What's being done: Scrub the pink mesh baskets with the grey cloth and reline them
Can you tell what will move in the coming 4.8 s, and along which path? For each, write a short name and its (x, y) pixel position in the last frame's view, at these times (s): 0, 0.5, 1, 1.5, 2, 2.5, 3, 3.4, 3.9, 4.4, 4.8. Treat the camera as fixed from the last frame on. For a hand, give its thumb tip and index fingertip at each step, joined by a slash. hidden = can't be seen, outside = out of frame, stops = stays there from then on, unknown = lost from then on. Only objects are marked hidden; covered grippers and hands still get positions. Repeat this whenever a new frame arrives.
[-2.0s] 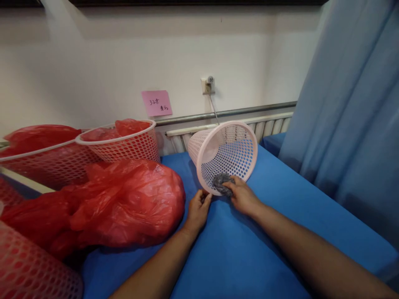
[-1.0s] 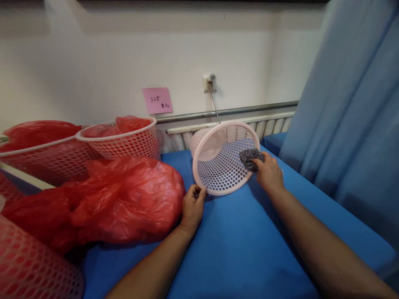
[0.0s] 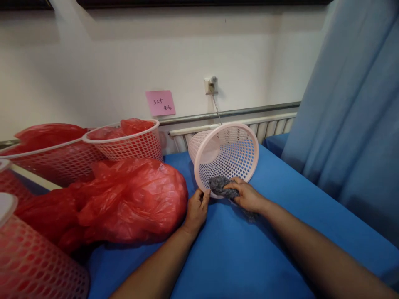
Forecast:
grey cloth: (222, 187) (220, 186) (221, 188) (226, 182) (233, 177) (247, 164) (239, 169) (219, 186) (220, 187) (227, 181) (249, 162)
left hand: (210, 190)/(211, 188) (221, 198)/(221, 193) (212, 191)/(214, 191) (220, 196)/(220, 193) (212, 191)/(212, 193) (209, 189)/(211, 191) (212, 192)/(212, 190) (216, 195)/(216, 192) (213, 192)/(214, 189) (216, 195)/(215, 191) (214, 192)/(213, 194)
right hand: (236, 197)/(223, 188) (232, 199)/(219, 188) (231, 200)/(219, 190) (234, 193)/(226, 184) (241, 188)/(233, 179) (255, 174)/(246, 166) (247, 179)/(238, 170) (232, 199)/(218, 188) (230, 199)/(218, 190) (238, 191)/(228, 182) (255, 173)/(248, 165)

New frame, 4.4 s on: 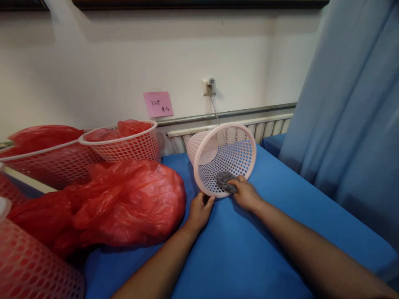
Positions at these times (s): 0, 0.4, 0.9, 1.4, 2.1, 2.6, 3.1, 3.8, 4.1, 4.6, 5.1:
grey cloth: (226, 182) (247, 163) (245, 162) (224, 180) (244, 164) (223, 191) (218, 188) (251, 156) (225, 188) (250, 161) (219, 191)
left hand: (215, 196)/(214, 192) (212, 193)/(211, 195) (208, 191)/(207, 195) (216, 198)/(216, 194) (205, 191)/(205, 192) (216, 198)/(216, 193) (215, 196)/(212, 191) (210, 193)/(209, 194) stops
right hand: (237, 192)/(227, 183) (253, 174)/(246, 165) (250, 174)/(244, 164) (235, 190)/(225, 179) (251, 176)/(244, 166) (229, 195)/(221, 186) (227, 199)/(218, 187) (258, 165)/(252, 163) (232, 196)/(227, 190) (257, 170)/(252, 166) (227, 200)/(221, 193)

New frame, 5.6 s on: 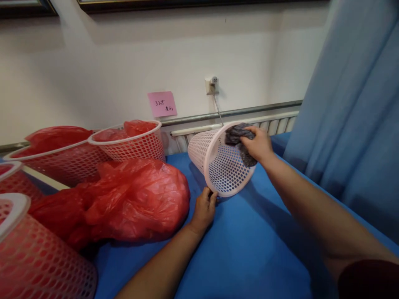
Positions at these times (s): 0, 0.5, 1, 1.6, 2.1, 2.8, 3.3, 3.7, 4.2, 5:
pale pink mesh basket: (224, 157) (221, 157) (222, 156) (219, 157) (219, 157) (219, 158) (218, 157) (218, 155) (211, 157) (220, 156)
grey cloth: (239, 139) (229, 185) (218, 191) (230, 138) (190, 191) (253, 140) (233, 189) (220, 167) (223, 184) (210, 190)
left hand: (218, 192)/(217, 195) (212, 191)/(213, 191) (210, 190)/(211, 188) (213, 191)/(214, 192) unknown
right hand: (241, 138)/(242, 131) (240, 193)/(232, 192) (222, 199)/(215, 192) (233, 141)/(231, 134) (206, 204)/(194, 201) (255, 144)/(257, 135) (238, 193)/(233, 185) (224, 171)/(222, 160) (232, 196)/(221, 187) (224, 202)/(208, 197)

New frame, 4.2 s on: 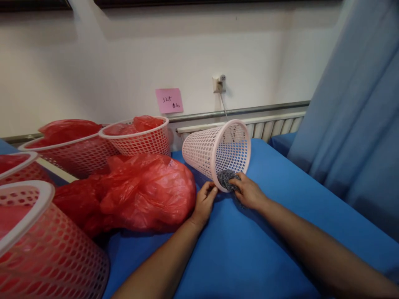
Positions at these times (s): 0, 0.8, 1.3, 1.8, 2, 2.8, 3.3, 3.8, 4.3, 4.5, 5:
pale pink mesh basket: (218, 154) (227, 153) (230, 158) (227, 155) (223, 155) (224, 154) (227, 160) (229, 157) (226, 155) (227, 155) (234, 157)
grey cloth: (228, 180) (217, 186) (222, 138) (238, 176) (242, 187) (220, 188) (240, 130) (262, 176) (228, 195) (220, 190) (236, 146)
left hand: (218, 188)/(219, 188) (214, 186)/(213, 187) (216, 185)/(210, 173) (215, 185)/(209, 175) (214, 183)/(207, 174) (208, 186)/(212, 176) (217, 186)/(213, 175) (215, 185)/(213, 175) (214, 184)/(211, 175) (211, 185)/(215, 178) (219, 189)/(218, 178)
right hand: (236, 193)/(226, 184) (230, 197)/(215, 192) (232, 152)/(223, 142) unknown

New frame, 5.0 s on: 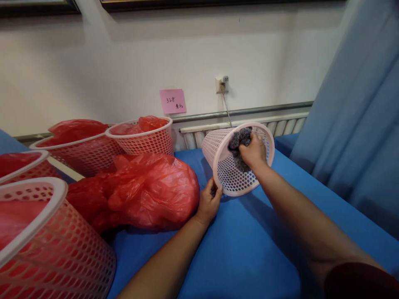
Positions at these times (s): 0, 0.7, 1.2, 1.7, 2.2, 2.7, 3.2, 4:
grey cloth: (239, 145) (265, 162) (221, 173) (198, 181) (270, 133) (252, 186) (219, 182) (245, 217)
left hand: (223, 187)/(222, 177) (222, 185)/(220, 177) (223, 187)/(223, 182) (221, 186)/(221, 177) (225, 188)/(223, 178) (226, 185)/(225, 179) (214, 181)/(220, 186) (223, 184)/(217, 178)
right hand: (242, 144)/(245, 138) (269, 170)/(268, 164) (226, 178)/(219, 166) (214, 193)/(201, 190) (273, 136)/(275, 127) (254, 191)/(252, 185) (233, 192)/(223, 187) (251, 217)/(238, 211)

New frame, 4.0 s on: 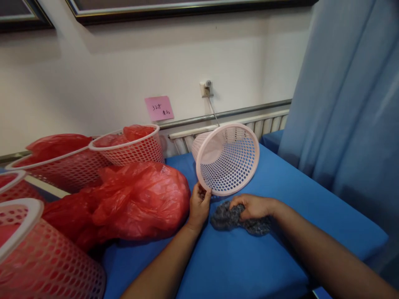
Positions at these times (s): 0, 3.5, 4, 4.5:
pale pink mesh basket: (226, 158) (193, 147) stops
red plastic bag: hidden hidden (234, 220) (191, 214)
left hand: (212, 188)/(206, 182) (183, 202)/(206, 206) (194, 212)/(193, 212) (163, 185)/(162, 181)

